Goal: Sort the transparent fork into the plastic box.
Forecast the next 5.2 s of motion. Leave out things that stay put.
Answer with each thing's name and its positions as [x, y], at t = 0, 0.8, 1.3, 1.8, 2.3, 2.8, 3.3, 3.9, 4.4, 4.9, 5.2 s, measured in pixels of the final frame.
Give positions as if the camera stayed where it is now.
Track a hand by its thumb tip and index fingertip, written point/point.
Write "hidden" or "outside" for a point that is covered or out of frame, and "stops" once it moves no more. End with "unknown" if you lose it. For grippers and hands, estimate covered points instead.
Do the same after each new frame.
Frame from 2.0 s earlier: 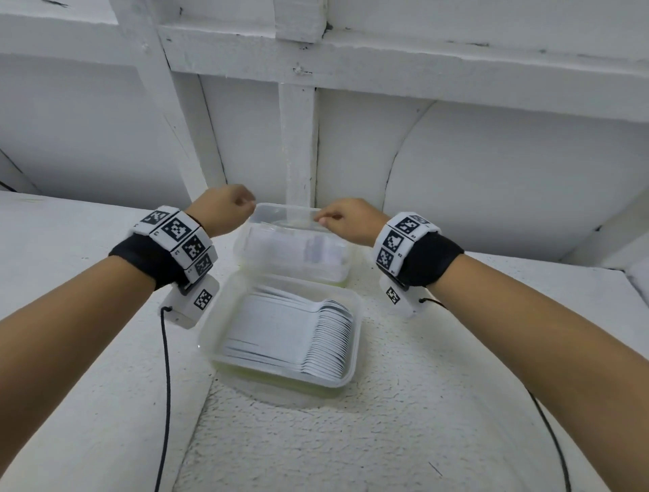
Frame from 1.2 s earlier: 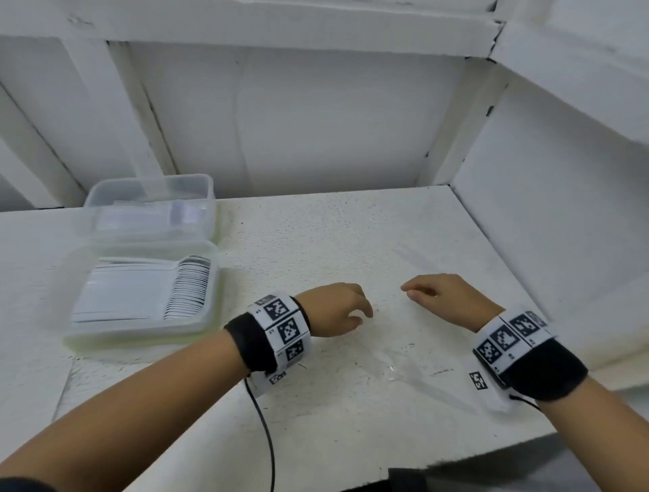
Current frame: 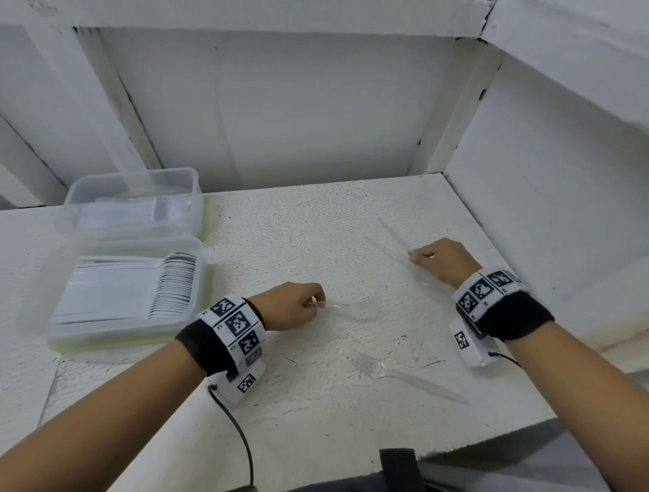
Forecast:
bunch of clear plastic forks: [345, 306] [382, 330] [309, 226] [295, 237] [316, 243] [324, 243] [405, 234] [396, 247] [320, 219] [274, 233] [259, 266]
clear plastic forks: [402, 241] [448, 251] [427, 273] [429, 272] [414, 227] [400, 255] [460, 275] [453, 271] [403, 255] [359, 238] [334, 235]
clear plastic fork: [406, 377] [398, 389] [358, 280] hidden hidden hidden hidden hidden hidden hidden hidden
left hand: [317, 304]/[323, 304] [364, 345]/[355, 342] [312, 260]/[295, 259] [309, 235]/[312, 249] [335, 259]/[321, 263] [334, 258]/[337, 267] [395, 241]/[398, 240] [376, 249]/[367, 250] [324, 235]/[326, 242] [286, 254]/[289, 259] [273, 267]/[281, 283]
right hand: [411, 253]/[410, 258] [427, 226]/[418, 228] [428, 288]/[440, 274] [437, 281]/[443, 290] [411, 230]/[400, 227] [384, 242]/[373, 242] [453, 283]/[443, 253] [437, 283]/[443, 291] [397, 267]/[394, 265] [342, 225]/[331, 234] [314, 224]/[309, 236]

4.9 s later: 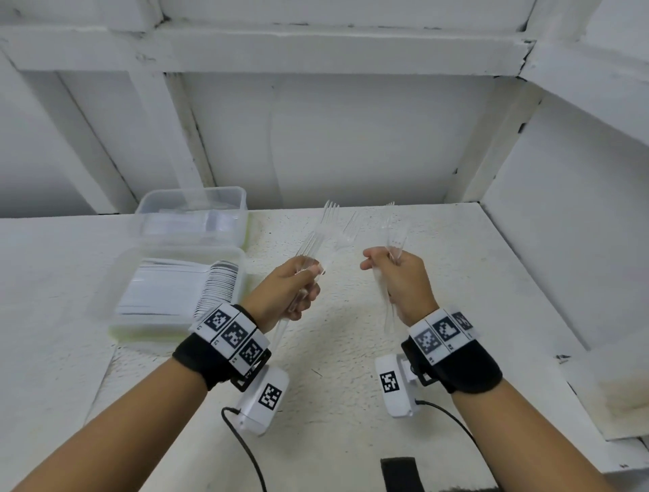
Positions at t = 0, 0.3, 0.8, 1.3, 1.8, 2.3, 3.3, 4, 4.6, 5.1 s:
bunch of clear plastic forks: [310, 249] [294, 277] [296, 271] [314, 276] [299, 265] [312, 266] [316, 280] [315, 296] stops
clear plastic forks: [389, 259] [366, 254] [364, 257] [360, 265] [356, 266] [351, 266] [348, 254] [328, 263] [328, 272] [336, 261]
left hand: [319, 268]/[322, 274] [306, 279]/[313, 295] [298, 272]/[309, 284] [309, 267]/[324, 288] [304, 262]/[307, 277] [314, 269]/[321, 270] [317, 276]/[331, 285] [315, 281]/[322, 290] [318, 287]/[332, 285] [321, 286]/[330, 291]
right hand: [374, 246]/[363, 253] [347, 243]/[342, 254] [347, 247]/[346, 255] [344, 254]/[336, 269] [342, 259]/[336, 273] [332, 263]/[324, 273] [330, 263]/[333, 265] [327, 270]/[322, 286] [321, 278]/[320, 279] [332, 272]/[328, 255]

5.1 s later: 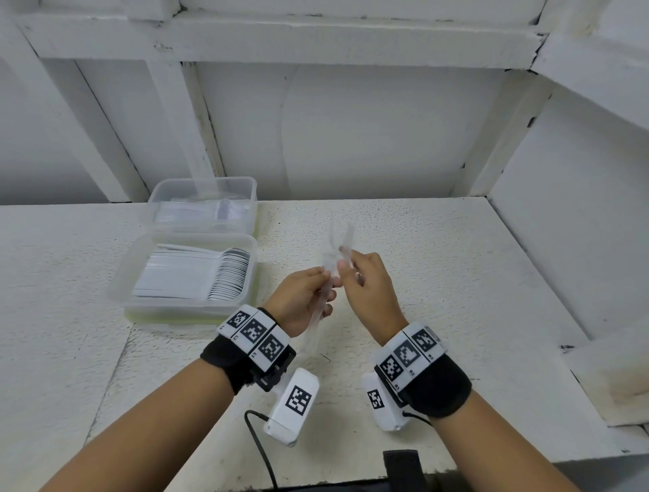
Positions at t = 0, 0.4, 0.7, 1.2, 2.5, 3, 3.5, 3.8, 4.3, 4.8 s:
bunch of clear plastic forks: [328, 279] [322, 276] [324, 273] [324, 293] [307, 301] [241, 283] [184, 199] [184, 186] [185, 197] [208, 168]
left hand: [331, 273]/[340, 277] [329, 275]/[338, 274] [329, 270]/[341, 272] [326, 272]/[334, 275] [326, 300]/[332, 294] [246, 289]/[241, 302] [143, 173]/[156, 185] [145, 193]/[144, 197] [144, 206]/[154, 205] [176, 179]/[186, 184]
right hand: [343, 259]/[339, 243] [349, 269]/[346, 260] [338, 272]/[334, 266] [349, 267]/[343, 242] [302, 255]/[315, 263] [252, 283]/[244, 261] [218, 191]/[218, 188] [218, 176]/[210, 173] [222, 190]/[215, 191] [236, 162]/[231, 160]

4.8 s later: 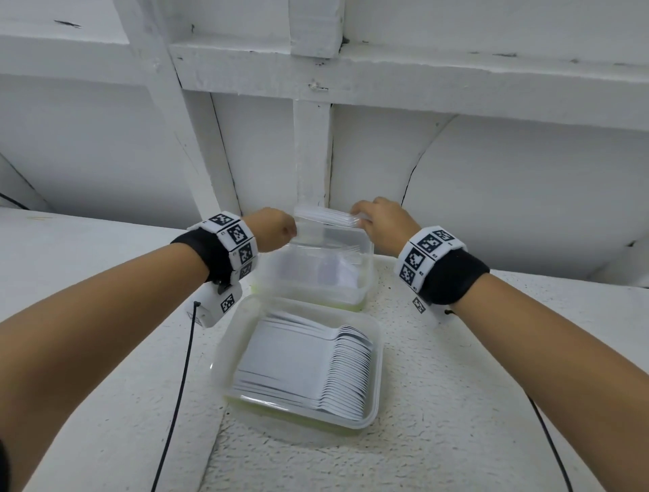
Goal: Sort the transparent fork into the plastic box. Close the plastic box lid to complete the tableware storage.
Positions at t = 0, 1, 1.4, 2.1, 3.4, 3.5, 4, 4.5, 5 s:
bunch of clear plastic forks: [324, 217] [306, 233] [313, 247] [314, 250] [315, 251] [316, 250] [314, 252] hidden hidden
plastic box of white cutlery: [302, 363] [302, 363] [302, 363] [302, 363] [302, 363] [302, 363] [302, 363] [316, 366] [522, 413]
left hand: [288, 227]/[294, 229] [293, 247]/[304, 247] [292, 243]/[301, 246] [292, 238]/[299, 237] [292, 241]/[300, 240] [293, 239]/[299, 236] [262, 244]/[262, 245] [250, 307]/[249, 317] [434, 364]/[426, 362]
right hand: [360, 217]/[352, 211] [339, 238]/[329, 229] [332, 247]/[324, 242] [328, 249]/[333, 241] [341, 241]/[337, 243] [343, 240]/[338, 241] [369, 250]/[363, 250] [389, 338]/[390, 316] [606, 388]/[596, 366]

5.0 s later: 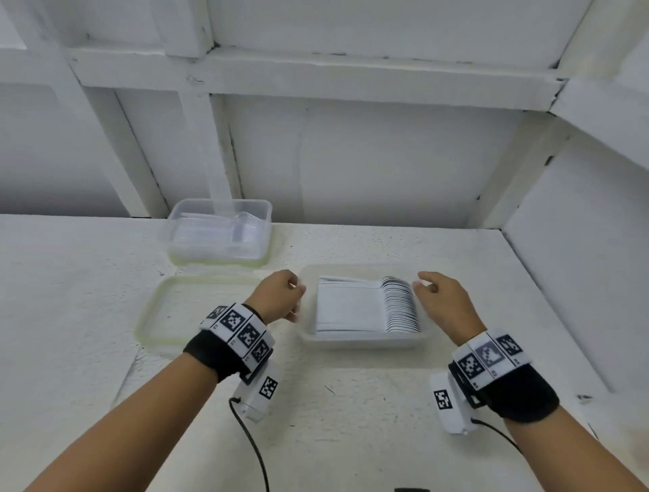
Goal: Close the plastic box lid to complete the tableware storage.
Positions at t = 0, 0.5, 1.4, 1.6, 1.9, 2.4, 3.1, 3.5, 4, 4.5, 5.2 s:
plastic box of white cutlery: [362, 307] [375, 318] [375, 318] [375, 318] [375, 318] [375, 318] [375, 318] [375, 318] [375, 318] [379, 314] [382, 302]
larger green-rimmed clear lid: [201, 309] [208, 311] [261, 284] [318, 274] [379, 302] [377, 307] [378, 305] [379, 303] [381, 303] [383, 303] [379, 295]
left hand: [303, 285]/[302, 287] [276, 331]/[276, 304] [236, 239]/[233, 214] [263, 240]/[258, 235] [318, 275]/[312, 279] [319, 281]/[317, 272] [323, 282]/[316, 264] [366, 359]/[363, 290] [368, 361]/[363, 305] [323, 291]/[314, 289] [216, 228]/[220, 240]
right hand: [416, 282]/[419, 272] [393, 305]/[395, 286] [309, 268]/[302, 263] [385, 254]/[376, 249] [432, 274]/[433, 273] [432, 285]/[427, 278] [427, 285]/[422, 273] [379, 291]/[379, 268] [379, 290]/[380, 276] [418, 290]/[424, 272] [335, 218]/[332, 217]

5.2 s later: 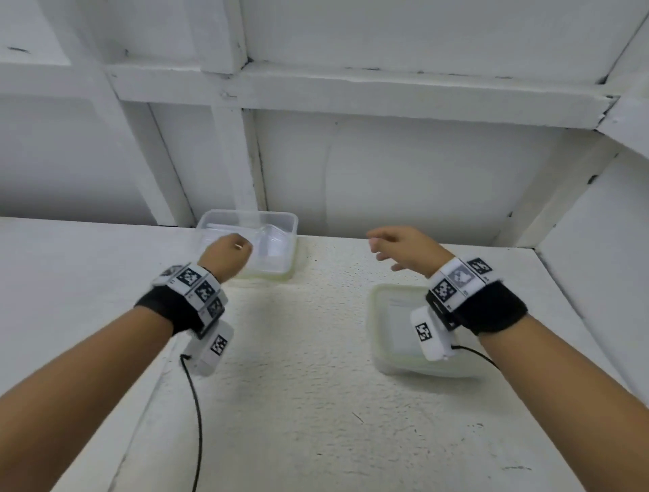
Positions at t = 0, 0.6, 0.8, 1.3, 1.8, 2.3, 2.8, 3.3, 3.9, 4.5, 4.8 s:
plastic box of clear forks: [250, 241] [243, 244] [243, 236] [269, 325] [277, 343] stops
smaller green-rimmed clear lid: [259, 276] [259, 276] [259, 276] [259, 276] [259, 276] [259, 276] [259, 276] [259, 276] [252, 256] [272, 291] [264, 323]
left hand: [244, 243]/[247, 255] [191, 243]/[195, 246] [189, 238]/[192, 243] [198, 335]/[196, 336] [238, 301]/[241, 302] [256, 310]/[261, 313] [255, 308]/[264, 305] [204, 243]/[208, 244] [197, 252]/[200, 253] [192, 287]/[212, 280] [182, 316]/[210, 312]
right hand: [365, 238]/[362, 235] [288, 240]/[292, 246] [293, 234]/[290, 239] [327, 322]/[332, 314] [313, 301]/[309, 296] [306, 309]/[306, 311] [305, 308]/[313, 319] [295, 247]/[299, 239] [309, 245]/[312, 246] [338, 292]/[340, 289] [321, 329]/[329, 302]

